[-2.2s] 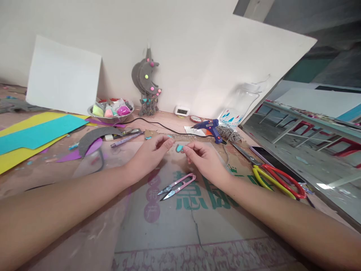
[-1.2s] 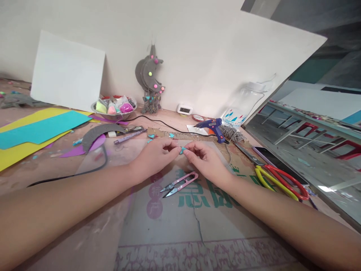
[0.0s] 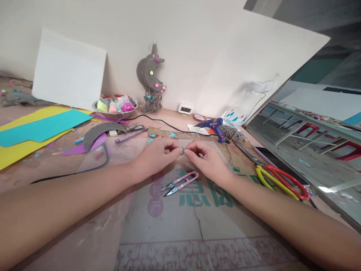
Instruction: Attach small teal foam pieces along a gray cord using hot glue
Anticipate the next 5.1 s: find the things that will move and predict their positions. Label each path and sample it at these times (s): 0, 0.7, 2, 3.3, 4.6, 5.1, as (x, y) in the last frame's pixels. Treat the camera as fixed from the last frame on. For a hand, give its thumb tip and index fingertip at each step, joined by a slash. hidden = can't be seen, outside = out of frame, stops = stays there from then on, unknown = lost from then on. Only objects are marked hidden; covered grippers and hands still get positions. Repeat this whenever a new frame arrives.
pink thread snips: (181, 183) (181, 183) (176, 185) (193, 149) stops
left hand: (181, 150)/(178, 158) (183, 149)/(181, 154) (180, 146)/(179, 150) (179, 145)/(176, 151) stops
right hand: (185, 151)/(187, 155) (186, 149)/(189, 156) (182, 188)/(176, 183) (193, 152)/(190, 144) stops

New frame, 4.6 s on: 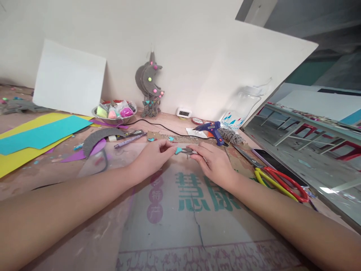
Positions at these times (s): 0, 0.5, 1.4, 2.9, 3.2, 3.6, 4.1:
teal foam piece on gray cord: (178, 151) (179, 151) (178, 151) (184, 157) stops
pink thread snips: (192, 151) (192, 153) (205, 145) (196, 157) stops
left hand: (178, 148)/(174, 154) (179, 149)/(174, 156) (178, 148)/(174, 155) (180, 155)/(181, 161) (182, 156)/(181, 163) (181, 155)/(179, 161) (182, 159)/(179, 165)
right hand: (193, 156)/(189, 148) (191, 157)/(188, 149) (204, 149)/(196, 143) (185, 157)/(187, 164) (186, 155)/(189, 163) (185, 157)/(184, 157) (185, 159)/(185, 161)

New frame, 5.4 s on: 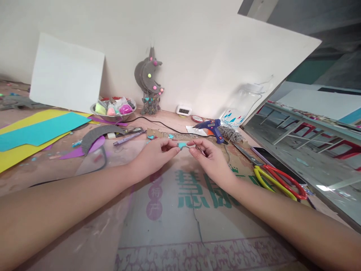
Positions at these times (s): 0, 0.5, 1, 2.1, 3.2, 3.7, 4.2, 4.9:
teal foam piece on gray cord: (182, 145) (184, 150) (184, 151) (184, 150) (183, 149) (182, 148) (181, 147) (184, 153)
left hand: (180, 148)/(177, 154) (182, 153)/(178, 159) (182, 152)/(178, 158) (182, 152)/(178, 159) (182, 150)/(178, 157) (181, 149)/(179, 155) (180, 148)/(177, 152) (182, 156)/(183, 161)
right hand: (189, 149)/(187, 146) (186, 153)/(186, 155) (194, 145)/(192, 142) (187, 157)/(184, 157) (186, 152)/(187, 155) (189, 159)/(186, 158) (195, 155)/(191, 147) (187, 153)/(190, 156)

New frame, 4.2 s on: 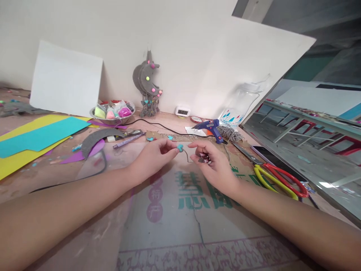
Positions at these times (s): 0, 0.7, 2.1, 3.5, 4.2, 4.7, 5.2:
pink thread snips: (204, 158) (200, 156) (195, 146) (195, 146) hidden hidden hidden
blue hot glue gun: (209, 126) (209, 126) (209, 126) (229, 131) (214, 155) stops
left hand: (179, 150)/(176, 153) (182, 158)/(183, 163) (179, 143)/(176, 149) stops
right hand: (195, 156)/(190, 148) (187, 155)/(189, 157) (183, 177)/(178, 180) (215, 140)/(214, 139) (204, 160)/(208, 157) (202, 159)/(206, 153) (201, 161)/(208, 157)

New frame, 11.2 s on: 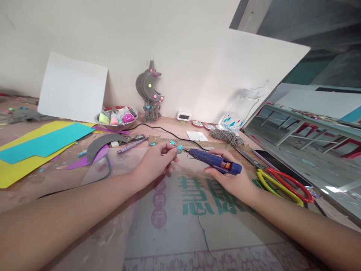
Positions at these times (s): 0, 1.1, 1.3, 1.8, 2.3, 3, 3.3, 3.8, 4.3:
teal foam piece on gray cord: (179, 149) (180, 149) (180, 149) (180, 150) (183, 150) (185, 154) (184, 152) (184, 154) (186, 155)
blue hot glue gun: (214, 160) (212, 161) (212, 161) (212, 160) (223, 129) (212, 131) stops
left hand: (179, 149)/(176, 154) (180, 150)/(176, 154) (180, 149)/(176, 155) (181, 149)/(177, 155) (181, 150)/(178, 158) (184, 153)/(182, 157) (183, 150)/(182, 154) (180, 152)/(184, 152) (181, 155)/(181, 160)
right hand: (204, 167)/(207, 154) (202, 169)/(202, 155) (202, 169)/(203, 155) (203, 166)/(204, 155) (216, 133)/(217, 132) (219, 128)/(220, 121) (183, 157)/(180, 158) (190, 152)/(188, 157) (191, 153)/(190, 159)

